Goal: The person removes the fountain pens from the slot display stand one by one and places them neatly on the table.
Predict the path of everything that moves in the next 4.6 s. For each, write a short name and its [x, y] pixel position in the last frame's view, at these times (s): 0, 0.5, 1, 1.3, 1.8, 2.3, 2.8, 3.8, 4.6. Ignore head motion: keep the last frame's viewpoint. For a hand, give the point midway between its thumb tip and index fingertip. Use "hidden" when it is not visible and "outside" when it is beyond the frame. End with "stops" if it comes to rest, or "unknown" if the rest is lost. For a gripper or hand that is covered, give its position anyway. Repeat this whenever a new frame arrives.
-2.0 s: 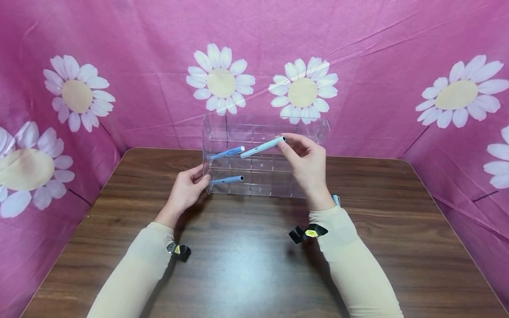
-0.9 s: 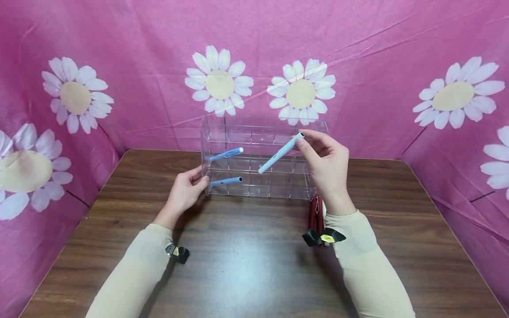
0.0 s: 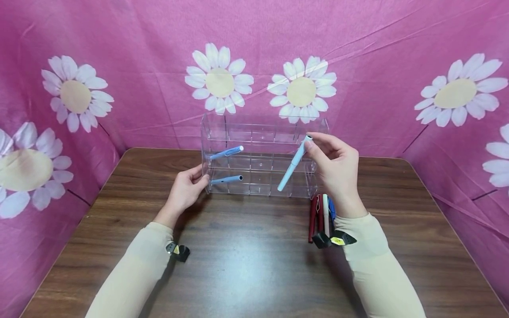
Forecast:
pale aqua fountain pen: [294, 164] [302, 171] [307, 177] [312, 180] [322, 187] [329, 194] [338, 203] [349, 213] [347, 217]
right hand: [313, 138] [318, 141] [320, 147] [325, 151] [333, 157] [338, 167] [345, 175] [356, 187] [353, 194]

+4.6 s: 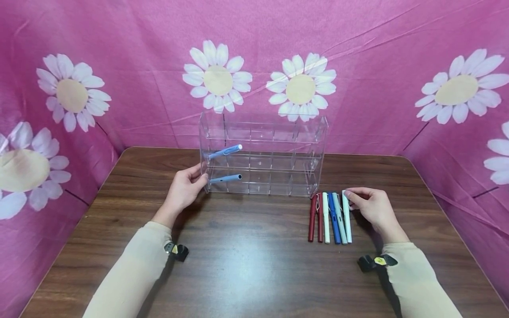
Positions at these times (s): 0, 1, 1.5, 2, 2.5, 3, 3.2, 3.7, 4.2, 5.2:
right hand: [353, 192] [354, 195] [355, 194] [360, 188] [348, 181] [333, 177] [327, 176] [310, 176] [293, 179] [256, 178]

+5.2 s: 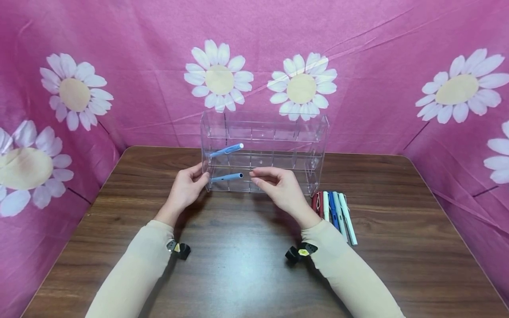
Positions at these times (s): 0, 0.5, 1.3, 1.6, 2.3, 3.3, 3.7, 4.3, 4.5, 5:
blue fountain pen with black cap tip: [227, 178] [227, 178] [227, 178] [227, 177] [234, 174] [252, 171] [265, 176] [275, 179] [280, 183] [289, 186]
right hand: [257, 177] [250, 175] [242, 177] [243, 176] [253, 166] [272, 154] [281, 154] [290, 155] [293, 156] [300, 159]

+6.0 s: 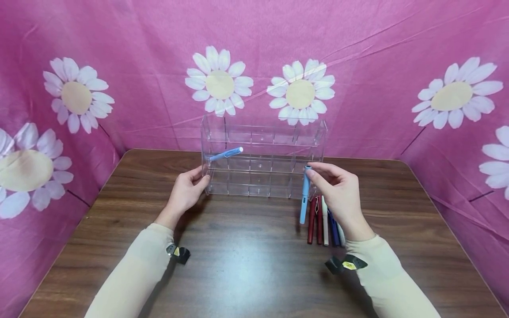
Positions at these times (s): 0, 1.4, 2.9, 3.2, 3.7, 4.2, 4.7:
blue fountain pen with black cap tip: [305, 195] [331, 202] [356, 216] [357, 218] [356, 219] [353, 220] [352, 222]
right hand: [315, 169] [341, 176] [360, 187] [361, 189] [357, 194] [358, 196] [356, 199]

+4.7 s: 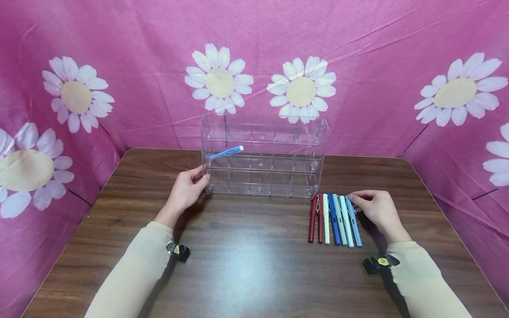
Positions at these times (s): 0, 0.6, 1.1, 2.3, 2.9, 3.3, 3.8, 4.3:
right hand: [358, 198] [365, 195] [362, 186] [337, 172] [321, 168] [311, 164] [296, 160] [280, 155]

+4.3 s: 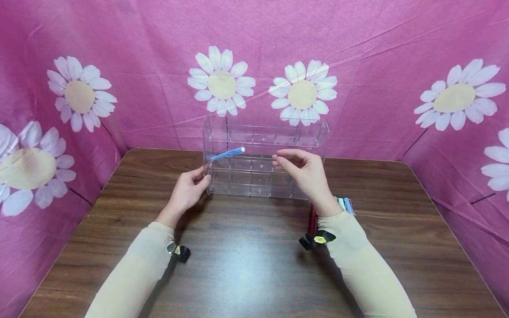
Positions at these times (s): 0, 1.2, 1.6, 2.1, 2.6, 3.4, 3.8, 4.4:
blue fountain pen with white cap tip: [228, 155] [228, 155] [228, 155] [227, 154] [231, 153] [250, 144] [265, 152] [285, 161]
right hand: [281, 157] [256, 150] [248, 150] [245, 148] [249, 145] [275, 130] [289, 130] [304, 135]

